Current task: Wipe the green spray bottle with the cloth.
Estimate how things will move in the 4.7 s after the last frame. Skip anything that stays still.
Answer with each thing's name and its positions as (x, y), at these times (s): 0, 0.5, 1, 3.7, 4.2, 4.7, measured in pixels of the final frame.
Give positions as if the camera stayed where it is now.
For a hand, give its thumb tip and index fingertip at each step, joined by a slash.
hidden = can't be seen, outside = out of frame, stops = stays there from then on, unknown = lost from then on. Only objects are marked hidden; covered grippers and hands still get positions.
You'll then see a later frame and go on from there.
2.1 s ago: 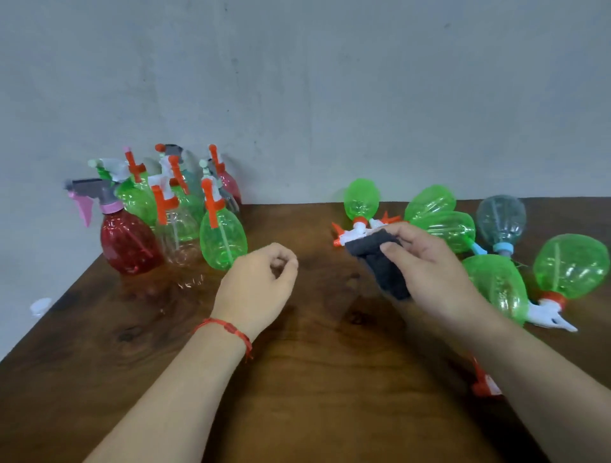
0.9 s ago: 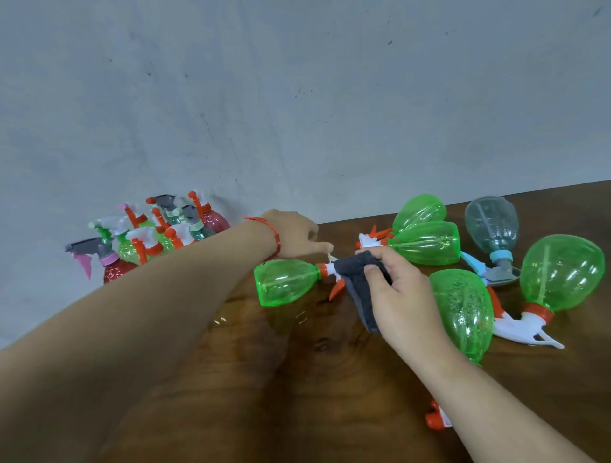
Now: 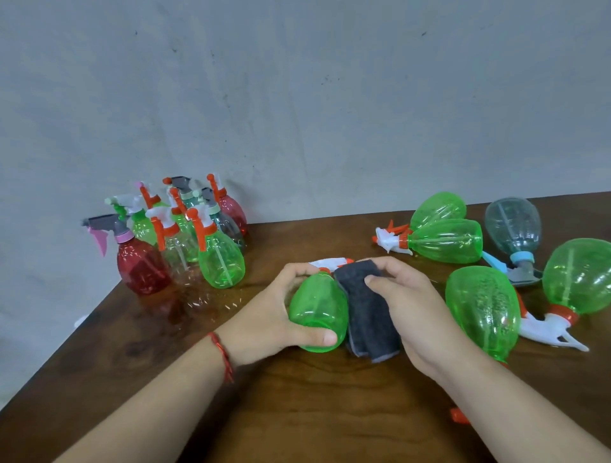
dark gray cloth: (368, 310) (371, 297) (344, 271) hidden hidden (350, 272)
green spray bottle: (319, 307) (326, 306) (329, 308) hidden hidden (333, 299)
left hand: (330, 344)/(320, 278) (333, 360)/(326, 261) (346, 360)/(322, 259) unknown
right hand: (368, 279)/(353, 273) (376, 266)/(363, 252) (361, 284)/(335, 267) unknown

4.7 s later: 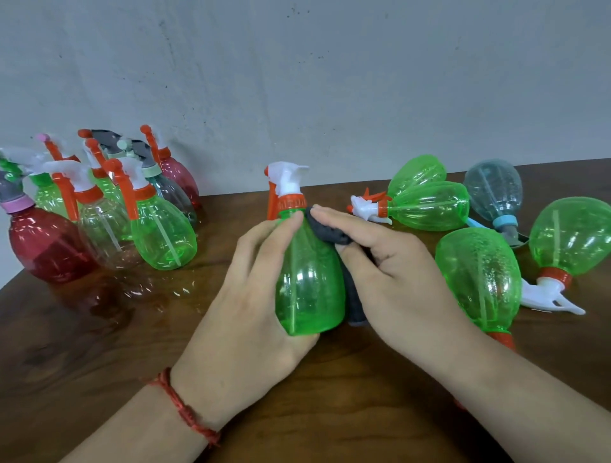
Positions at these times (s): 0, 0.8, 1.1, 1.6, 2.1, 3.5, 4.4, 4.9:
dark gray cloth: (333, 236) (309, 282) (300, 265) (355, 276) (325, 248) (344, 241) (307, 269) (339, 243)
green spray bottle: (308, 274) (248, 244) (265, 253) (300, 271) (300, 276) (299, 268) (271, 252) (307, 273)
left hand: (326, 320)/(300, 217) (304, 289)/(238, 204) (317, 301)/(255, 203) (295, 249)/(287, 253) (320, 315)/(288, 211) (331, 342)/(291, 215) (310, 301)/(261, 202) (334, 334)/(296, 215)
right hand: (347, 243)/(316, 210) (334, 276)/(287, 250) (332, 268)/(290, 235) (351, 243)/(324, 213) (352, 255)/(314, 218) (350, 249)/(320, 213) (335, 272)/(290, 238) (356, 251)/(320, 220)

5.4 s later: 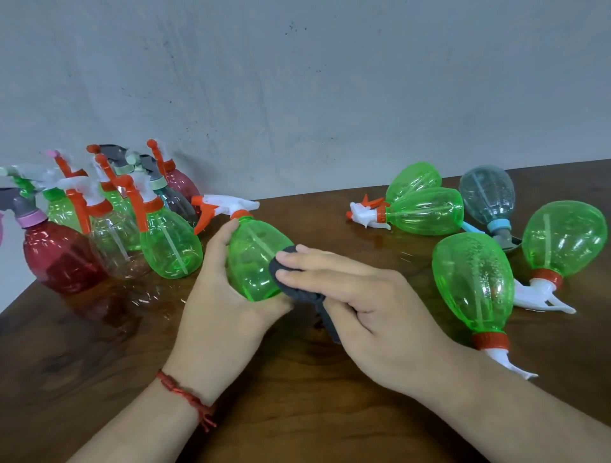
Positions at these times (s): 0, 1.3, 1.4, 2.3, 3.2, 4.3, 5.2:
dark gray cloth: (310, 297) (318, 285) (334, 258) (314, 285) (345, 246) (352, 246) (345, 247)
green spray bottle: (256, 256) (273, 259) (296, 266) (269, 257) (310, 274) stops
left hand: (306, 301)/(255, 217) (322, 310)/(273, 220) (327, 318)/(291, 223) (320, 307)/(265, 222) (331, 329)/(305, 231) (337, 335)/(301, 229) (326, 332)/(302, 231)
right hand: (334, 287)/(285, 268) (338, 276)/(293, 255) (350, 259)/(313, 230) (340, 280)/(295, 259) (357, 255)/(324, 224) (357, 248)/(328, 220) (355, 248)/(322, 225)

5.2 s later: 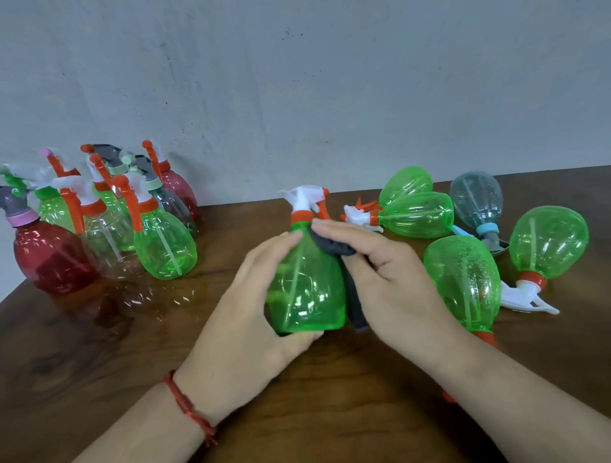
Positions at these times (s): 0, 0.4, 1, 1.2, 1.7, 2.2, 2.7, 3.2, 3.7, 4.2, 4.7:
dark gray cloth: (339, 248) (342, 246) (314, 285) (331, 282) (313, 277) (310, 309) (298, 331) (302, 322) (324, 263) (350, 280) (361, 286)
green spray bottle: (307, 276) (315, 283) (264, 258) (276, 253) (275, 268) (253, 244) (267, 246) (254, 240) (288, 285) (307, 298) (319, 315)
left hand: (319, 332)/(297, 232) (328, 346)/(310, 243) (306, 301)/(260, 223) (288, 277)/(265, 221) (272, 265)/(274, 241) (260, 243)/(254, 221) (303, 274)/(249, 203) (285, 265)/(247, 208) (328, 314)/(303, 223) (333, 322)/(313, 237) (340, 338)/(336, 275)
right hand: (349, 250)/(317, 226) (350, 251)/(320, 229) (337, 277)/(290, 255) (347, 267)/(306, 245) (333, 278)/(291, 257) (320, 271)/(296, 243) (327, 239)/(272, 256) (314, 262)/(276, 258) (332, 267)/(303, 244) (331, 250)/(319, 243) (343, 252)/(316, 243)

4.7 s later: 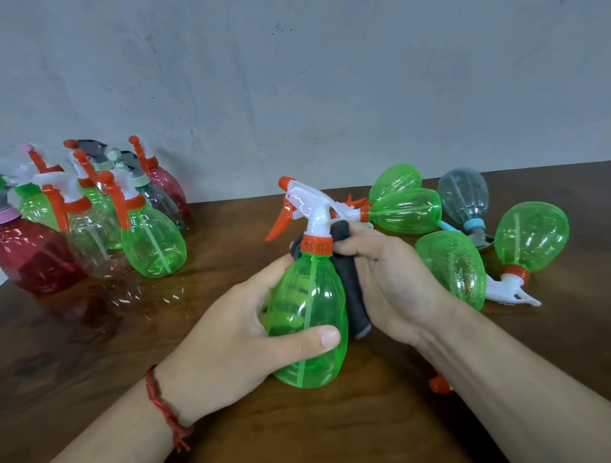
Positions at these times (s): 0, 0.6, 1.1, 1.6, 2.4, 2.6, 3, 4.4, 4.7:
dark gray cloth: (350, 282) (323, 275) (315, 223) (316, 203) (320, 220) (342, 207) (349, 231) (360, 209) (307, 219)
green spray bottle: (309, 310) (271, 281) (285, 284) (293, 286) (301, 289) (290, 290) (260, 273) (285, 290) (273, 284)
left hand: (330, 333)/(326, 271) (301, 294)/(272, 230) (318, 310)/(294, 257) (326, 320)/(306, 257) (330, 318)/(311, 260) (321, 315)/(306, 258) (289, 287)/(272, 236) (289, 265)/(280, 221) unknown
right hand: (333, 248)/(306, 239) (326, 245)/(310, 233) (342, 236)/(311, 209) (329, 235)/(295, 210) (346, 227)/(310, 207) (353, 218)/(328, 188) (366, 208)/(346, 187) (367, 203)/(355, 165) (314, 244)/(288, 206)

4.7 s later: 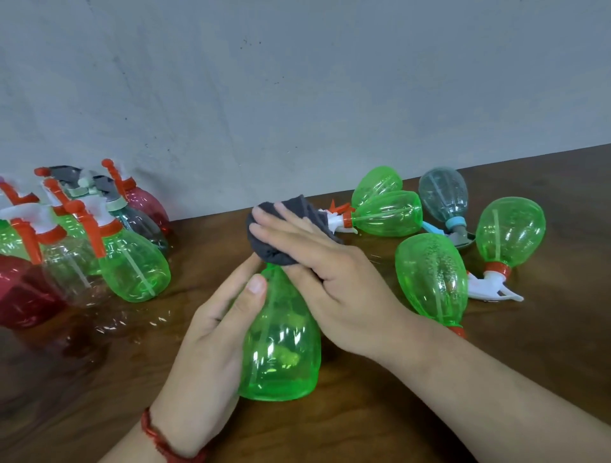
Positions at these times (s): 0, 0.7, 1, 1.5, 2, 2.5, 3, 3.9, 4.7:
dark gray cloth: (282, 234) (312, 293) (304, 310) (280, 330) (182, 348) (16, 375) (160, 343) outside (322, 273)
green spray bottle: (254, 302) (233, 291) (238, 289) (221, 294) (127, 302) outside outside stops
green spray bottle: (433, 281) (433, 281) (433, 281) (433, 281) (433, 281) (433, 281) (433, 281) (398, 292) (277, 265)
right hand: (291, 259)/(261, 223) (317, 259)/(285, 249) (296, 284)/(268, 261) (282, 297)/(245, 281) (172, 313)/(131, 303) (5, 321)/outside (164, 297)/(122, 298) outside/(605, 248) (321, 243)/(310, 233)

